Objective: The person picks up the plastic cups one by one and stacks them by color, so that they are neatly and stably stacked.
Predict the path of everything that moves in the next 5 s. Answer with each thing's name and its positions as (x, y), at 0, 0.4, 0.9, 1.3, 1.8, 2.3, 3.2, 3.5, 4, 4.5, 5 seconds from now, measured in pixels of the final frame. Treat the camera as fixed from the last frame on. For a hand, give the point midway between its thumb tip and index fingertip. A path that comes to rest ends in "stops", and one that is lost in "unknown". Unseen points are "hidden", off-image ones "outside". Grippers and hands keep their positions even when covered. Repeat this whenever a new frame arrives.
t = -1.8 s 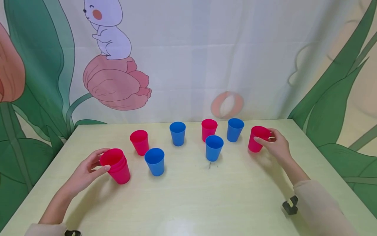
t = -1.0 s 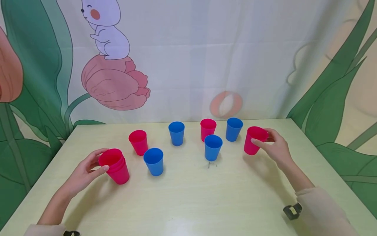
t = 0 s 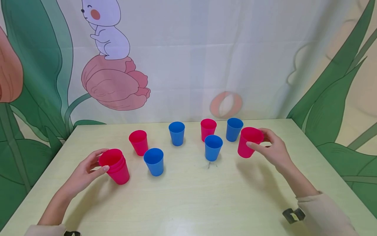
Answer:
red plastic cup: (249, 142) (247, 143) (241, 143) (234, 144) (227, 143) (215, 144) (192, 143) (183, 144) (171, 145) (161, 143) (150, 138)
right hand: (248, 134) (245, 135) (239, 136) (232, 136) (225, 137) (215, 137) (193, 136) (184, 136) (174, 136) (164, 135) (154, 131)

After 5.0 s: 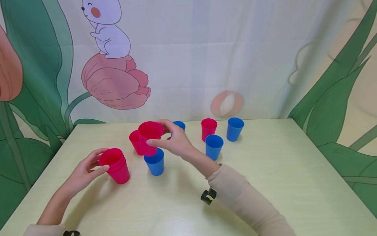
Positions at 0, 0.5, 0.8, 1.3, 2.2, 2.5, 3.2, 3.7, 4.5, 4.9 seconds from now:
red plastic cup: (150, 138) (137, 134) (129, 132) (117, 132) (109, 142) (107, 147) (109, 154) (111, 157) stops
right hand: (155, 131) (143, 128) (136, 126) (125, 126) (117, 136) (115, 141) (116, 149) (119, 151) (125, 146) (130, 144)

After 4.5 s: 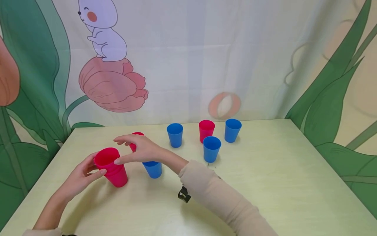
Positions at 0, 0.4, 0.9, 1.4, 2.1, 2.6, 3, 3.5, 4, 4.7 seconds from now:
right hand: (122, 149) (128, 147) (141, 143) (160, 139) (183, 134) (199, 125) (204, 122) stops

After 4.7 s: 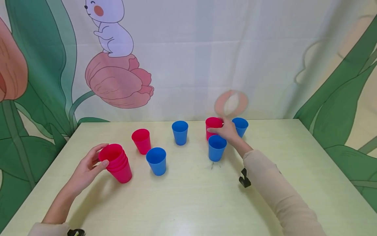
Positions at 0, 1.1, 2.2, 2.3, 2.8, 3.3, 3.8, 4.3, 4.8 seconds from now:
red plastic cup: (214, 128) (212, 120) (204, 120) (203, 121) (194, 122) (186, 124) (175, 126) (158, 129) (141, 131)
right hand: (212, 122) (210, 116) (202, 114) (201, 115) (194, 116) (187, 117) (176, 119) (161, 122) (144, 125)

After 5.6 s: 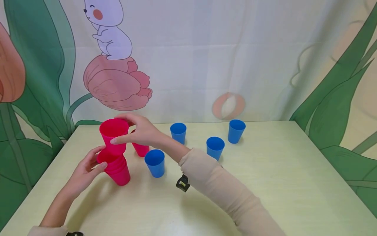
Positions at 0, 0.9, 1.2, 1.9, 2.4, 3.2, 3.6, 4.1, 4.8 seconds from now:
red plastic cup: (115, 136) (109, 144) (108, 148) (109, 155) stops
red plastic cup: (141, 149) (141, 149) (141, 149) (141, 149) (141, 149) (141, 149) (142, 140) (142, 140) (137, 140)
right hand: (120, 129) (115, 138) (114, 143) (116, 146) (133, 137) (143, 136) (145, 136) (146, 135) (144, 131)

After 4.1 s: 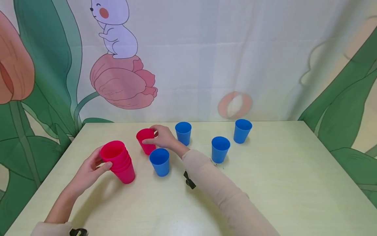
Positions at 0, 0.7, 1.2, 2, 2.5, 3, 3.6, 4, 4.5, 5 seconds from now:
red plastic cup: (147, 141) (144, 139) (147, 135) (148, 131) (147, 128) (142, 127) (129, 125) (120, 126) (114, 131) (113, 138)
right hand: (151, 134) (149, 130) (152, 126) (154, 123) (153, 120) (149, 118) (138, 117) (128, 117) (123, 122) (122, 130)

